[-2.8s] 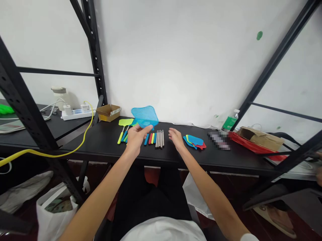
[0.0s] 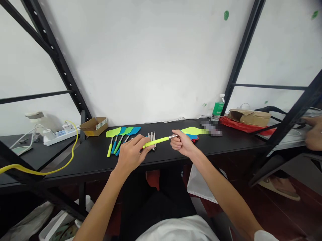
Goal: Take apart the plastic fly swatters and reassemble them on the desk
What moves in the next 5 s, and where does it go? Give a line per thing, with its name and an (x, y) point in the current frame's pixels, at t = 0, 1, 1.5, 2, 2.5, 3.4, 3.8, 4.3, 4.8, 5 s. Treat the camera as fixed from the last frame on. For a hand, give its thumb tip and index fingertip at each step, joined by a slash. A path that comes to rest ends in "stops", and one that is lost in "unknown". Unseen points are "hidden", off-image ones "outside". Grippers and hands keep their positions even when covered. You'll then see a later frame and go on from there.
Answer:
yellow swatter head: (193, 131) (219, 139) (170, 120) (159, 125) (158, 126) (157, 127) (146, 130) (105, 125) (109, 127) (124, 133)
metal rod: (173, 137) (171, 134) (189, 147) (181, 151) (180, 152) (178, 152) (168, 166) (166, 159) (157, 141) (157, 141)
yellow handle grip: (156, 141) (122, 131) (130, 143) (140, 143) stops
left hand: (151, 146)/(150, 143) (116, 130)/(111, 144) (131, 145)/(128, 145) (140, 146)/(138, 146) (141, 148)/(139, 144) (142, 146)/(141, 142) (154, 140)/(156, 147) (121, 131)/(116, 132) (127, 132)/(124, 132) (141, 139)/(138, 136)
right hand: (171, 130)/(181, 140) (180, 130)/(178, 143) (175, 130)/(172, 135) (166, 135)/(166, 142) (165, 136)/(166, 143) (165, 136)/(165, 144) (154, 143)/(160, 151) (153, 139)/(155, 145) (157, 133)/(157, 128) (158, 132)/(157, 128)

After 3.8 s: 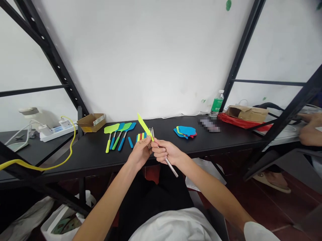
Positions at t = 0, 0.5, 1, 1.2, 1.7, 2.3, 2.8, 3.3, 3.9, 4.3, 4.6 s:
yellow swatter head: (144, 125) (102, 120) (107, 121) (124, 127) (177, 123) (181, 127) stops
metal rod: (167, 161) (165, 154) (156, 137) stops
blue swatter head: (131, 126) (131, 126) (131, 126) (131, 126) (131, 126) (131, 126) (152, 115) (195, 124) (192, 125) (202, 130) (216, 122)
metal rod: (125, 135) (125, 135) (125, 135) (125, 135) (125, 135) (125, 135) (141, 122) (173, 131) (172, 133) (171, 133) (183, 125)
blue handle grip: (121, 144) (121, 144) (121, 144) (121, 144) (121, 144) (121, 144) (130, 129) (159, 135) (161, 136) (154, 135) (167, 126)
left hand: (152, 135)/(155, 143) (118, 126)/(113, 127) (125, 128)/(122, 127) (139, 134)/(137, 132) (133, 139)/(131, 138) (121, 146)/(118, 148) (127, 132)/(126, 134) (154, 140)/(152, 137) (148, 137)/(140, 150) (138, 130)/(129, 143) (129, 129)/(128, 136)
right hand: (152, 138)/(158, 147) (152, 134)/(153, 140) (155, 129)/(155, 124) (157, 127)/(156, 124) (186, 125)/(185, 120) (194, 126)/(192, 127) (179, 123)/(176, 127) (171, 123)/(176, 136) (170, 126)/(175, 139) (174, 125)/(173, 138) (184, 120)/(184, 132)

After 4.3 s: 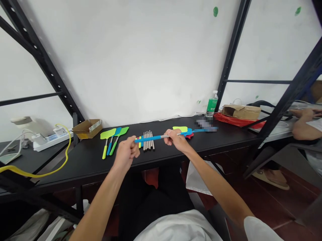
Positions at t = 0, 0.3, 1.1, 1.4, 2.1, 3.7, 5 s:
blue swatter head: (197, 131) (210, 123) (214, 127) (171, 112) (155, 122) (92, 128) (181, 131)
metal rod: (167, 136) (178, 127) (177, 123) (190, 139) (176, 146) (154, 141) (154, 141)
blue handle grip: (148, 139) (161, 129) (108, 131) (126, 143) (127, 145) stops
left hand: (133, 134)/(125, 148) (125, 134)/(124, 141) (103, 130)/(100, 145) (126, 143)/(121, 146) (133, 144)/(132, 147) (118, 133)/(117, 138) (116, 150)/(110, 151)
right hand: (169, 128)/(169, 141) (179, 122)/(179, 134) (180, 122)/(179, 134) (175, 124)/(173, 128) (163, 133)/(165, 138) (153, 131)/(153, 130) (188, 129)/(187, 128)

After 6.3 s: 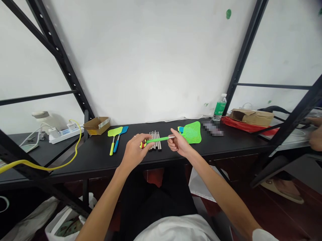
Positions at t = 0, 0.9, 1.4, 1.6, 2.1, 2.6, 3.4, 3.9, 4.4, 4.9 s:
green swatter head: (192, 133) (205, 135) (198, 140) (196, 137) (198, 146) (216, 136) (177, 119) (171, 124) (175, 129) (179, 126)
metal rod: (172, 137) (172, 139) (165, 141) (170, 137) (161, 141) (173, 135) (170, 150) (157, 138) (149, 144) (162, 138)
green handle grip: (157, 140) (158, 140) (151, 142) (156, 137) (145, 139) (121, 135) (132, 141) stops
left hand: (154, 143)/(152, 139) (148, 136)/(142, 151) (145, 137)/(141, 148) (146, 138)/(145, 140) (136, 132)/(128, 145) (113, 133)/(113, 142) (135, 141)/(134, 143) (155, 143)/(155, 141) (162, 139)/(162, 134) (166, 136)/(165, 142)
right hand: (170, 128)/(172, 141) (173, 132)/(173, 146) (166, 136)/(168, 149) (169, 131)/(172, 143) (165, 137)/(162, 149) (179, 131)/(172, 131) (172, 128)/(169, 136) (165, 132)/(160, 136) (167, 131)/(165, 134) (172, 131)/(168, 131)

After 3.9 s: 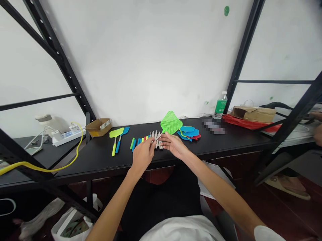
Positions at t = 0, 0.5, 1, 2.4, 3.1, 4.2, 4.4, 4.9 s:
green swatter head: (171, 123) (176, 128) (179, 125) (197, 125) stops
metal rod: (157, 138) (151, 143) (165, 137) (165, 136) (165, 139) (170, 135) stops
blue swatter head: (125, 131) (125, 131) (125, 131) (125, 131) (125, 131) (194, 125) (196, 126) (197, 125)
metal rod: (120, 138) (120, 138) (120, 138) (120, 138) (120, 138) (175, 134) (176, 132) (173, 137)
blue handle grip: (118, 147) (118, 147) (118, 147) (118, 147) (118, 143) (168, 138) (169, 135) (166, 140)
left hand: (156, 143)/(156, 141) (163, 139)/(163, 134) (167, 136)/(166, 142) (165, 131)/(163, 126) (124, 144)/(118, 145) (164, 140)/(163, 140) (165, 138)/(164, 137) (163, 143)/(162, 149)
right hand: (165, 132)/(161, 136) (167, 130)/(165, 133) (172, 130)/(168, 130) (163, 140)/(162, 139) (167, 139)/(167, 141) (172, 126)/(169, 134) (173, 126)/(174, 137) (171, 133)/(174, 144)

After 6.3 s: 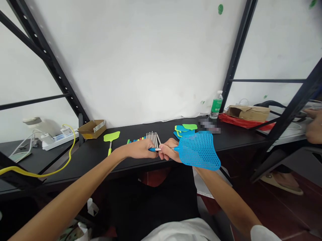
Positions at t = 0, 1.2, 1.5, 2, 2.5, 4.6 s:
blue swatter head: (198, 150) (190, 154) (214, 156) (194, 117) (168, 116) (137, 131)
metal rod: (161, 149) (162, 149) (169, 143) (173, 142) (179, 144) (156, 143)
blue handle grip: (152, 149) (150, 147) (127, 140) (120, 141) (128, 147) (121, 149)
left hand: (156, 157)/(147, 157) (150, 152)/(145, 150) (133, 142)/(126, 144) (125, 144)/(123, 136) (132, 147)/(130, 142) (143, 140)/(145, 144)

